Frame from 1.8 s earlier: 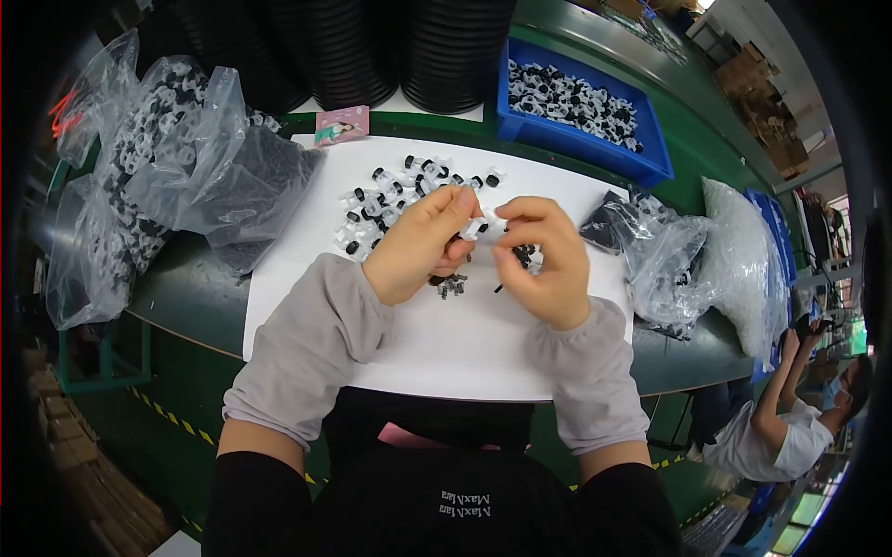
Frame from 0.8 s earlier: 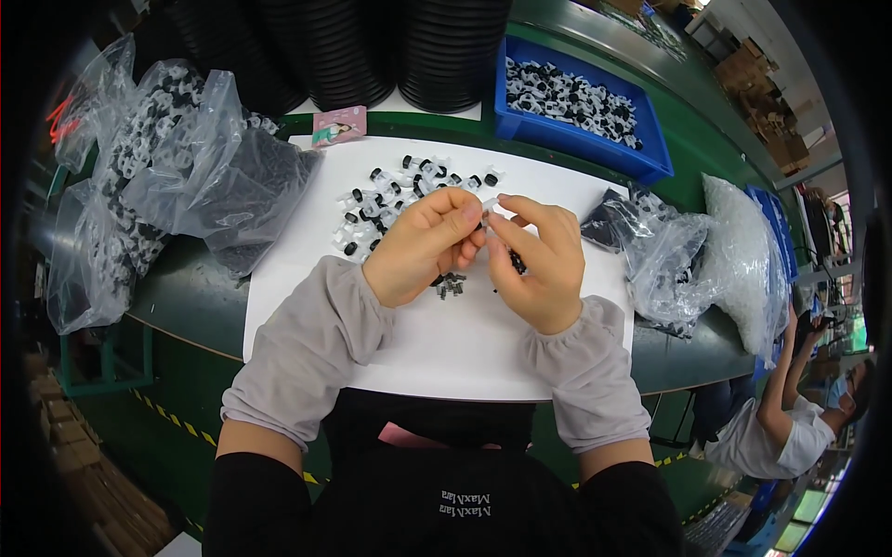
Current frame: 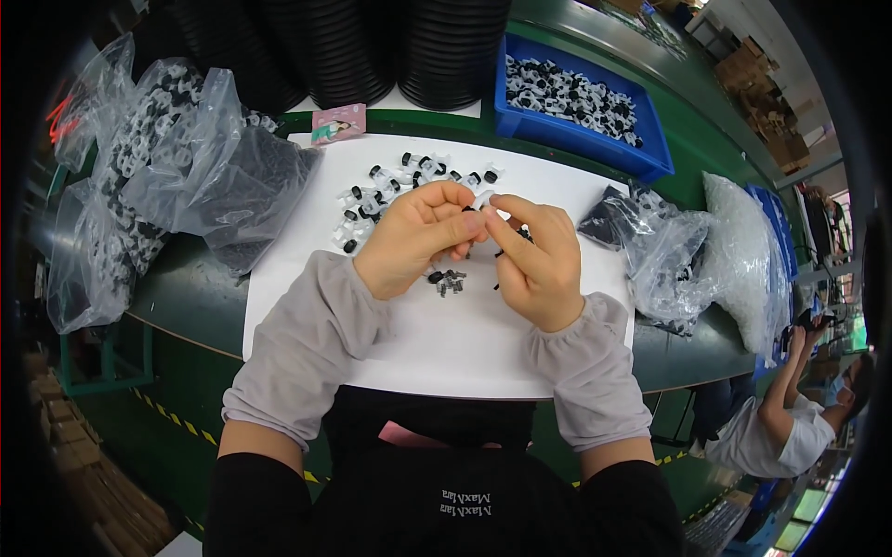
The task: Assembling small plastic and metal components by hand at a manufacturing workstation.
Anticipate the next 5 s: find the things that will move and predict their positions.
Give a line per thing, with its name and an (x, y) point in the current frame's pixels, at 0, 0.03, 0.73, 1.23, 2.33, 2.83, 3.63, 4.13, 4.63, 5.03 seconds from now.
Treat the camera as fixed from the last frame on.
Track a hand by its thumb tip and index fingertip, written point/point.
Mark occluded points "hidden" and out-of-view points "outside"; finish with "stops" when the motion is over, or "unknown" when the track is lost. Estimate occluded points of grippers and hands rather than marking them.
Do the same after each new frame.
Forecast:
white plastic roller assembly with black wheel: (482, 205) (482, 205) (466, 198) (489, 224) hidden hidden hidden hidden hidden hidden
white plastic roller assembly with black wheel: hidden hidden hidden hidden hidden hidden hidden (454, 182) (448, 178) (474, 209)
left hand: (471, 207)/(472, 207) (472, 208)/(472, 207) (461, 201)/(477, 201) (485, 245)/(484, 225) (446, 181)/(436, 163) (480, 224)/(478, 213) (477, 213)/(484, 190) (451, 168)/(457, 171) (439, 165)/(454, 180) (461, 196)/(462, 201)
right hand: (515, 248)/(488, 213) (516, 249)/(488, 215) (508, 229)/(509, 224) (503, 244)/(508, 235) (522, 223)/(515, 224) (526, 204)/(528, 199) (504, 214)/(505, 189) (482, 228)/(483, 217) (478, 237)/(478, 228) (486, 227)/(482, 219)

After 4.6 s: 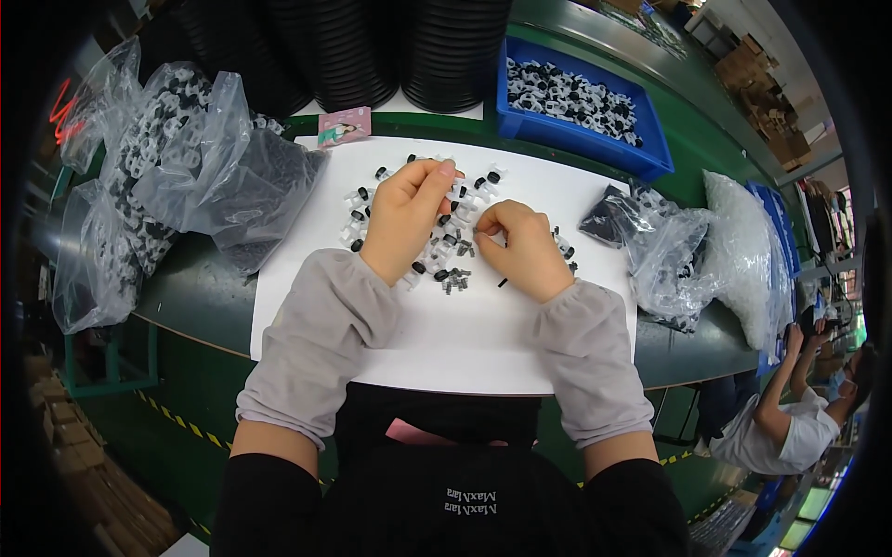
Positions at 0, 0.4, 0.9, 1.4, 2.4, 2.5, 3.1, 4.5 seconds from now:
white plastic roller assembly with black wheel: (454, 178) (480, 208) (482, 226) (485, 222) hidden hidden (503, 217) (479, 190)
left hand: (446, 166)/(460, 180) (467, 195)/(468, 201) (483, 215)/(480, 214) (482, 208)/(477, 223) (476, 199)/(472, 206) (477, 198)/(475, 205) (484, 204)/(498, 222) (467, 198)/(480, 196)
right hand: (484, 237)/(484, 227) (491, 226)/(487, 219) (498, 220)/(497, 211) (501, 216)/(498, 214) (523, 224)/(521, 217) (522, 225)/(520, 218) (514, 234)/(515, 222) (513, 246)/(519, 243)

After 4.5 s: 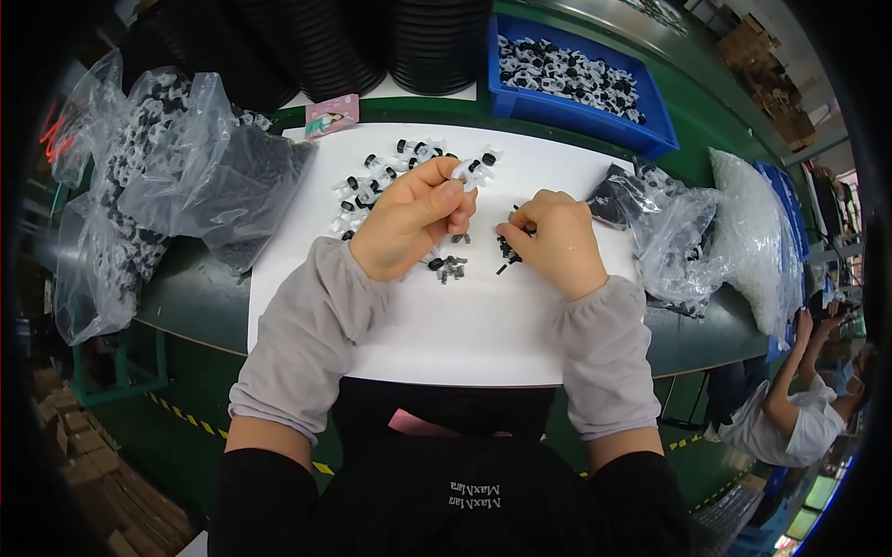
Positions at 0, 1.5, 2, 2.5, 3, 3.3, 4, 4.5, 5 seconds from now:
white plastic roller assembly with black wheel: (470, 173) (486, 202) (491, 198) hidden hidden hidden hidden hidden hidden
left hand: (457, 181)/(472, 179) (483, 226)/(479, 202) (480, 212)/(469, 191) (426, 147)/(439, 161) (422, 150)/(428, 157) (423, 147)/(429, 155) (460, 169)/(454, 168) (465, 182)/(460, 181) (468, 181)/(463, 184)
right hand: (512, 229)/(518, 226) (504, 215)/(507, 211) (514, 209)/(501, 187) (593, 94)/(585, 77) unknown

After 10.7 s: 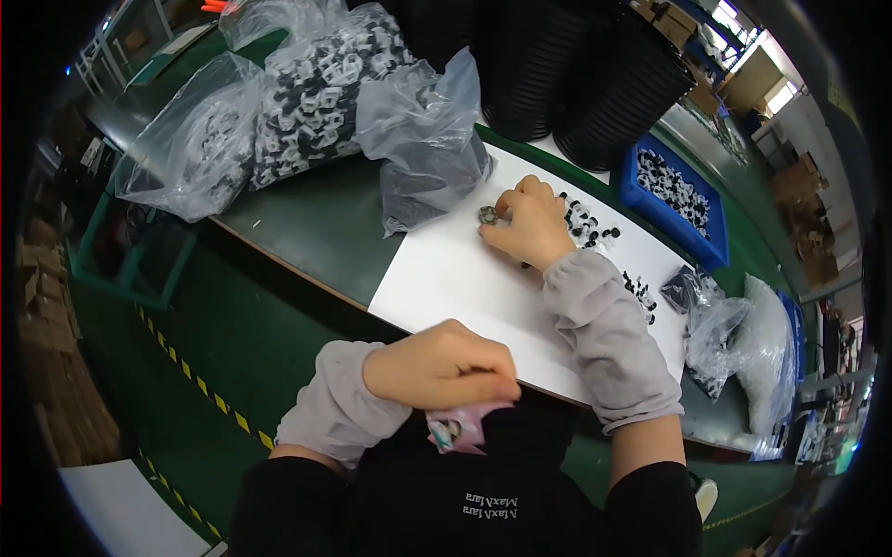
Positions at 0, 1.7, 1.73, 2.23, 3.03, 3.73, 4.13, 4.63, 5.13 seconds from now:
pink foil snack packet: (461, 426) (471, 385) (478, 384) hidden hidden hidden hidden hidden hidden
left hand: (512, 403)/(501, 401) (447, 368)/(474, 378) (454, 370)/(479, 381) (433, 301)/(440, 300) (476, 280)/(480, 275) (426, 415)/(426, 407) (538, 285)/(540, 266) (620, 230)/(611, 221) (605, 217)/(603, 219)
right hand: (489, 231)/(503, 215) (484, 390)/(484, 382) (489, 386)/(489, 381) (579, 381)/(579, 380) (619, 391)/(632, 377) (659, 359)/(661, 370) (640, 265)/(642, 256) (614, 293)/(616, 291) (566, 307)/(570, 302)

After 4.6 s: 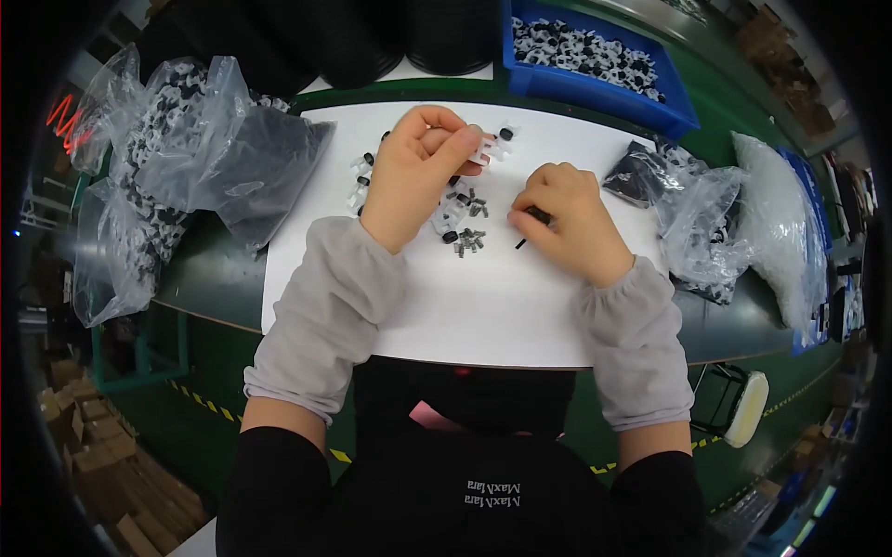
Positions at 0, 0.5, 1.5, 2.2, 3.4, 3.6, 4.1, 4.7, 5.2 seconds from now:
white plastic roller assembly with black wheel: (482, 149) (468, 134) (521, 183) (505, 167) (484, 145) (487, 155) (509, 186) (513, 190) hidden
left hand: (478, 135)/(473, 127) (455, 128)/(468, 129) (496, 174)/(517, 178) (489, 176)/(498, 174) (457, 137)/(482, 157) (463, 147)/(487, 161) (503, 194)/(505, 192) (505, 200)/(497, 185) (458, 154)/(450, 150)
right hand: (524, 214)/(527, 210) (465, 252)/(463, 246) (527, 203)/(530, 190) (545, 216)/(510, 178) (527, 185)/(530, 181) (535, 182)/(536, 175) (529, 206)/(540, 195) (526, 201)/(535, 188) (612, 115)/(595, 112)

